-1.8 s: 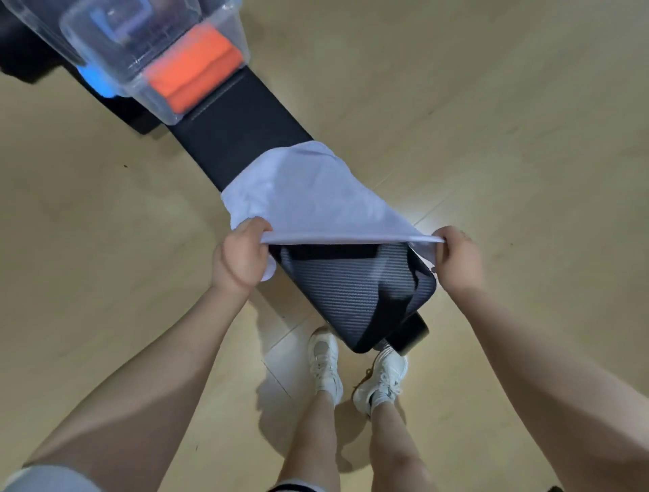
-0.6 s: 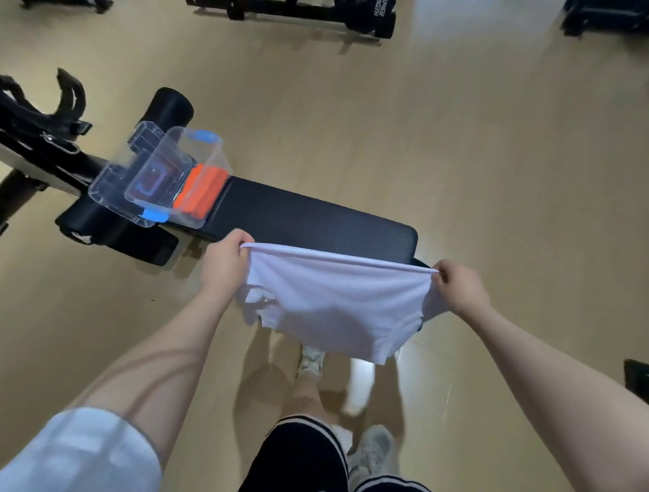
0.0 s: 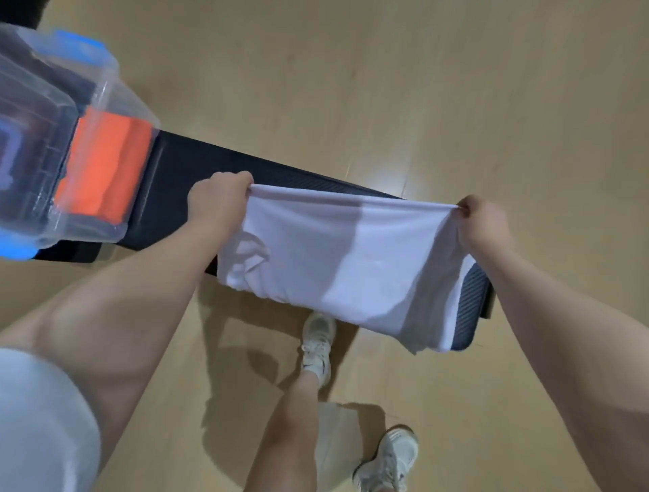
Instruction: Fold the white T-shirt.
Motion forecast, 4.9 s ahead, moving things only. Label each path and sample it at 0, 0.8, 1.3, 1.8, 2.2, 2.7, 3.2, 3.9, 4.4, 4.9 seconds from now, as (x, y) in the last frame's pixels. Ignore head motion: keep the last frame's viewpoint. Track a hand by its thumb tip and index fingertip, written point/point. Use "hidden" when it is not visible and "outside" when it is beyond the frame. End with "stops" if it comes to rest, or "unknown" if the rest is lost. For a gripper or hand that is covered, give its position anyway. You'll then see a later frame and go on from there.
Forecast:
white T-shirt: (345, 262) (352, 232) (328, 216) (331, 221) (338, 238) (333, 237) (328, 242) (355, 257) (362, 257) (390, 270)
left hand: (228, 185)/(241, 181) (246, 191)/(247, 177) (229, 158)/(234, 164) (255, 171)/(267, 162) (271, 173)/(248, 140) (407, 246)/(407, 214) (441, 266)/(410, 218) (408, 336)/(420, 330) (417, 353)/(409, 352) (415, 384)/(401, 391)
right hand: (465, 211)/(458, 209) (269, 192)/(282, 185) (262, 175)/(265, 172) (273, 205)/(283, 182) (356, 209)/(371, 180) (466, 217)/(463, 221) (456, 218)/(463, 230) (470, 221)/(467, 224) (490, 209)/(493, 207) (507, 183)/(516, 179)

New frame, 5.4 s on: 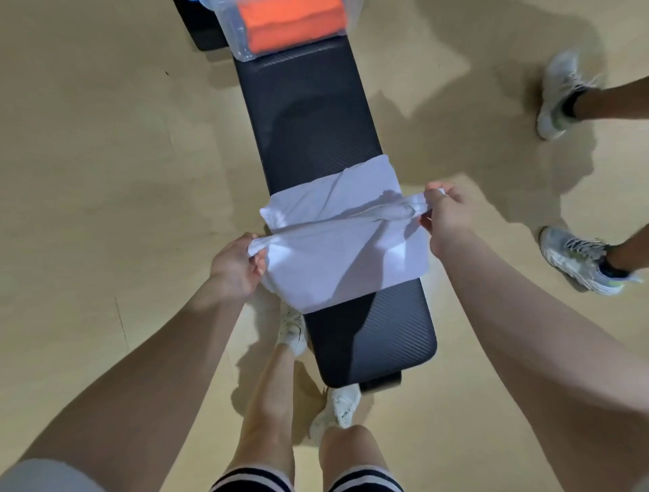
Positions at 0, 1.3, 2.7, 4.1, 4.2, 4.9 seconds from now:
white T-shirt: (345, 238) (335, 222) (368, 224) (339, 226) (339, 227) (332, 231)
left hand: (256, 240)/(257, 240) (313, 232)/(319, 212) (404, 152)/(397, 159) (273, 175)/(269, 170) (277, 186)/(268, 190) (278, 200)/(279, 206)
right hand: (427, 196)/(428, 189) (323, 213)/(326, 189) (429, 251)/(428, 252) (296, 298)/(295, 302) (284, 280)/(294, 294) (283, 286)/(287, 283)

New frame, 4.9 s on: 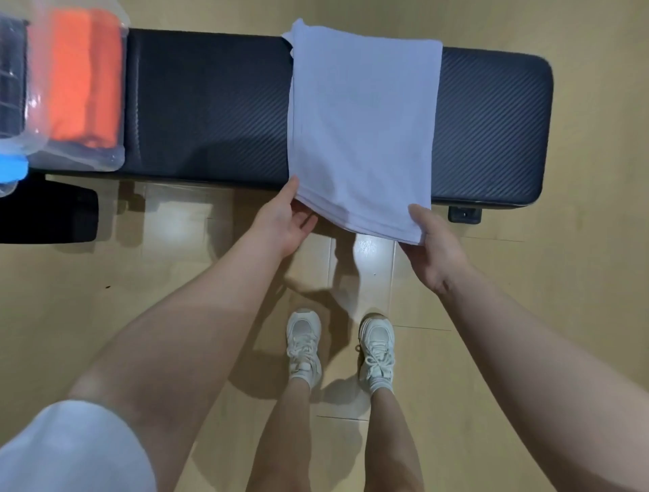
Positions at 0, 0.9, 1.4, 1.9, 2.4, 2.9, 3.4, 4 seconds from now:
white T-shirt: (362, 132) (365, 126) (368, 132) (365, 134) (357, 129) (354, 126) (323, 136) (302, 94)
left hand: (303, 180)/(307, 187) (295, 185)/(306, 173) (309, 112)/(297, 133) (297, 110)/(295, 100) (344, 174)/(319, 124) (321, 152)/(294, 77) (268, 89)/(253, 75) (251, 35)/(244, 35)
right hand: (406, 210)/(401, 207) (452, 190)/(445, 184) (443, 116)/(441, 135) (438, 98)/(446, 98) (357, 158)/(355, 123) (387, 128)/(405, 94) (353, 79)/(368, 67) (320, 37)/(324, 34)

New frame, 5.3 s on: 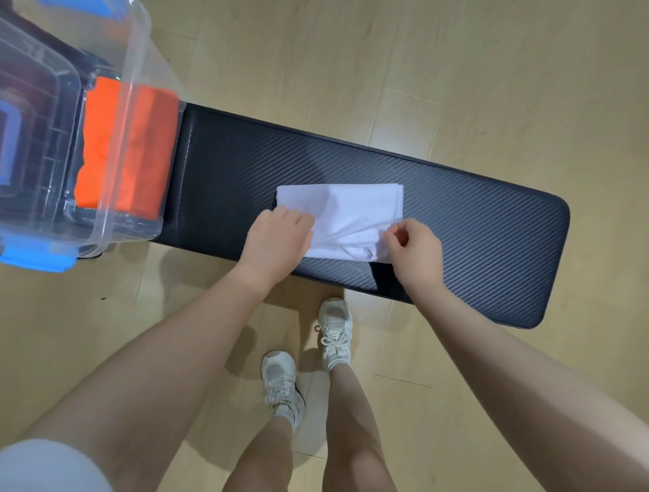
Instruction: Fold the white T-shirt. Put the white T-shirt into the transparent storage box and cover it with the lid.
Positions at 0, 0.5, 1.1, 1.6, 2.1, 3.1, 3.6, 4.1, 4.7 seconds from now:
white T-shirt: (342, 221) (343, 220) (345, 229) (345, 230) (346, 229) (76, 119) (168, 163) (126, 154) (143, 158)
transparent lid with blue handle: (20, 142) (20, 142) (20, 142) (20, 142) (20, 142) (20, 142) (20, 142) (20, 142) (4, 109)
left hand: (305, 232)/(295, 240) (313, 242)/(308, 235) (321, 239)/(310, 233) (323, 247)/(300, 184) (313, 220)/(271, 202) outside/(16, 158) unknown
right hand: (389, 229)/(389, 234) (379, 236)/(383, 238) (358, 228)/(372, 231) (362, 246)/(382, 207) (374, 227)/(401, 220) (27, 25)/(48, 25) (117, 77)/(117, 78) outside outside

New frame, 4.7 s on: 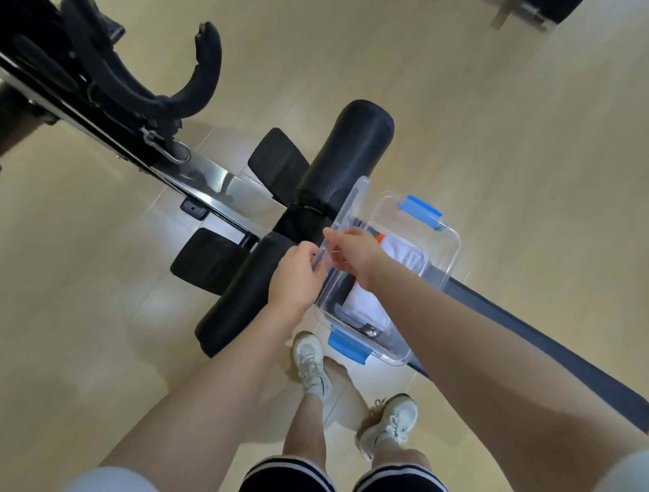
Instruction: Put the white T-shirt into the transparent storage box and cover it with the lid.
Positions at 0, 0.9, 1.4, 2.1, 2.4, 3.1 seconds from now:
transparent lid with blue handle: (336, 241) (388, 283) (389, 282) (375, 285) (373, 282) (382, 274)
left hand: (326, 255)/(319, 249) (350, 278)/(343, 258) (386, 269)/(380, 231) (403, 297)/(409, 237) (407, 286)/(392, 241) (356, 325)/(354, 341)
right hand: (324, 231)/(326, 242) (442, 287)/(452, 285) (440, 260)/(471, 241) (430, 219)/(430, 206) (434, 225)/(434, 204) (433, 291)/(438, 250)

